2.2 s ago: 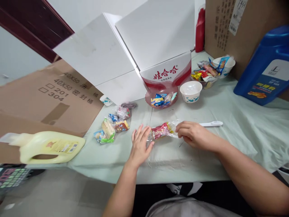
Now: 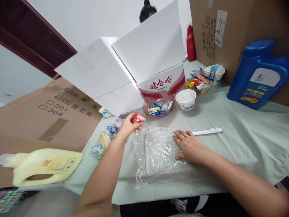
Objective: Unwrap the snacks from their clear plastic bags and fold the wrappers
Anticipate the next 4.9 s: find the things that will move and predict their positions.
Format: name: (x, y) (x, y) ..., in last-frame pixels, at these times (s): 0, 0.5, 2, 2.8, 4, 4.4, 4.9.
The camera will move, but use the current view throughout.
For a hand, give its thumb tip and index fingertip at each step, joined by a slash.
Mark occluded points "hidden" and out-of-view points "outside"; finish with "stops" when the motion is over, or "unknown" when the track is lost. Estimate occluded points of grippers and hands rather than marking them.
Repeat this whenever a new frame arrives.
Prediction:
red and yellow snack packets: (138, 121) (156, 99) (154, 101) stops
clear plastic wrapper: (159, 153) (159, 153) (172, 158) (170, 151) (164, 144) (165, 145) (169, 143)
left hand: (144, 122)/(140, 115) (152, 99)/(150, 95) (162, 144)/(162, 137) (150, 143)/(143, 136) (137, 160)/(140, 160) (139, 162)/(141, 162) (144, 141)/(145, 142)
right hand: (176, 156)/(173, 137) (175, 155)/(173, 138) (179, 139)/(177, 131) (183, 138)/(182, 127) (194, 174)/(183, 159) (194, 163)/(192, 170) (184, 127)/(184, 130)

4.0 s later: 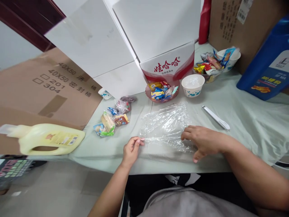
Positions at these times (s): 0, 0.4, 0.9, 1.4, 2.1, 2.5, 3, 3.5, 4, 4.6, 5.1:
left hand: (139, 140)/(141, 140) (141, 142)/(142, 142) (146, 123)/(147, 125) (148, 123)/(148, 123) (146, 123)/(147, 123) (143, 128)/(143, 126) (144, 142)/(146, 141) (139, 138)/(142, 137) (141, 129)/(142, 129) (139, 129)/(138, 127) (162, 136)/(162, 128)
right hand: (193, 155)/(183, 141) (194, 145)/(191, 151) (188, 113)/(187, 116) (191, 110)/(187, 108) (179, 130)/(176, 121) (176, 136)/(176, 119) (191, 132)/(188, 134) (188, 128)/(187, 131) (188, 124)/(186, 123) (184, 125)/(186, 122) (187, 125)/(188, 123)

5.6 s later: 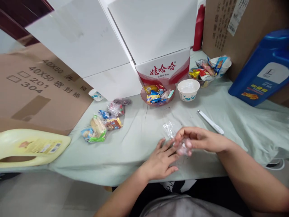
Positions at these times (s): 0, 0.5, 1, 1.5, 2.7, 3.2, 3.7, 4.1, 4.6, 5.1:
clear plastic wrapper: (176, 139) (177, 138) (175, 141) (170, 136) (176, 137) (188, 82) hidden hidden hidden hidden
white utility knife: (210, 122) (210, 122) (210, 122) (210, 122) (210, 122) (210, 122) (210, 122) (210, 122) (208, 115) (205, 109)
left hand: (178, 170)/(184, 155) (178, 169)/(183, 153) (169, 156)/(172, 147) (167, 138)/(169, 138) (173, 144)/(175, 142) (182, 87)/(187, 86) (188, 90)/(187, 91) (152, 95)/(152, 91) (122, 112)/(119, 109) (125, 114)/(125, 110)
right hand: (185, 144)/(178, 141) (176, 124)/(170, 118) (170, 137)/(167, 132) (176, 148)/(173, 142) (183, 125)/(185, 124) (179, 129)/(180, 126) (180, 130)/(181, 126) (182, 129)/(184, 126) (193, 119)/(196, 114) (207, 118)/(205, 113)

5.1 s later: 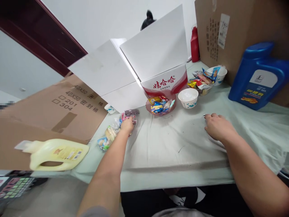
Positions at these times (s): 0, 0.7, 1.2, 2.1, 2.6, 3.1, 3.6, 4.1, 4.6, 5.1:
clear plastic wrapper: (128, 122) (171, 129) (173, 129) (176, 126) (167, 131) (169, 142) (167, 143) (165, 144) (168, 141) (166, 145)
brown snack packet: (129, 122) (171, 132) (174, 132) (177, 128) (172, 132) (174, 133) (169, 139) (157, 100) (167, 102) (166, 97)
white utility knife: (205, 116) (208, 123) (211, 128) stops
left hand: (133, 124)/(133, 120) (176, 138)/(168, 122) (172, 136)/(169, 127) (167, 127)/(168, 121) (149, 139)/(153, 139) (170, 132)/(169, 127) (170, 146)/(168, 129) (162, 106)/(156, 94) (169, 89)/(162, 88) (168, 124)/(168, 125)
right hand: (209, 124)/(206, 119) (184, 133)/(177, 132) (176, 136)/(176, 122) (182, 125)/(184, 117) (182, 132)/(179, 134) (183, 125)/(189, 132) (189, 132)/(189, 130) (186, 133)/(188, 130) (184, 134)/(186, 130) (180, 139)/(180, 128)

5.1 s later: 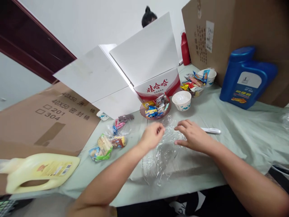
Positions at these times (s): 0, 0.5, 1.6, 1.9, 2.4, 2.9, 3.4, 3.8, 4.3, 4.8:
clear plastic wrapper: (162, 151) (162, 146) (161, 149) (161, 145) (163, 145) (162, 146) (165, 138) (166, 136) stops
left hand: (163, 128)/(163, 130) (151, 164)/(155, 162) (157, 142)/(153, 139) (147, 138)/(145, 134) (145, 139)/(148, 138) (141, 146)/(139, 147) (144, 137)/(144, 136) (144, 134)/(143, 133) stops
right hand: (176, 143)/(175, 132) (184, 154)/(181, 158) (177, 138)/(177, 138) (178, 138)/(178, 138) (178, 138)/(178, 138) (178, 138)/(179, 139) (179, 129)/(180, 127) (184, 124)/(182, 121) (180, 125)/(180, 118) (181, 124)/(182, 120)

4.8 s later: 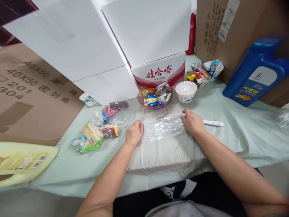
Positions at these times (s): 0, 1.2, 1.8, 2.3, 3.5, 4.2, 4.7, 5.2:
clear plastic wrapper: (163, 127) (163, 127) (163, 128) (163, 131) (163, 137) (174, 140) (172, 139) (168, 140)
left hand: (141, 125)/(140, 124) (151, 141)/(155, 144) (146, 145)/(147, 140) (136, 141)/(137, 142) (148, 141)/(148, 132) (167, 168)/(175, 159) (168, 170)/(175, 157) (160, 151)/(165, 150)
right hand: (183, 116)/(183, 113) (188, 123)/(186, 120) (184, 137)/(182, 135) (192, 134)/(187, 136) (185, 161)/(179, 139) (168, 131)/(169, 132) (166, 122)/(168, 120) (169, 159)/(163, 136)

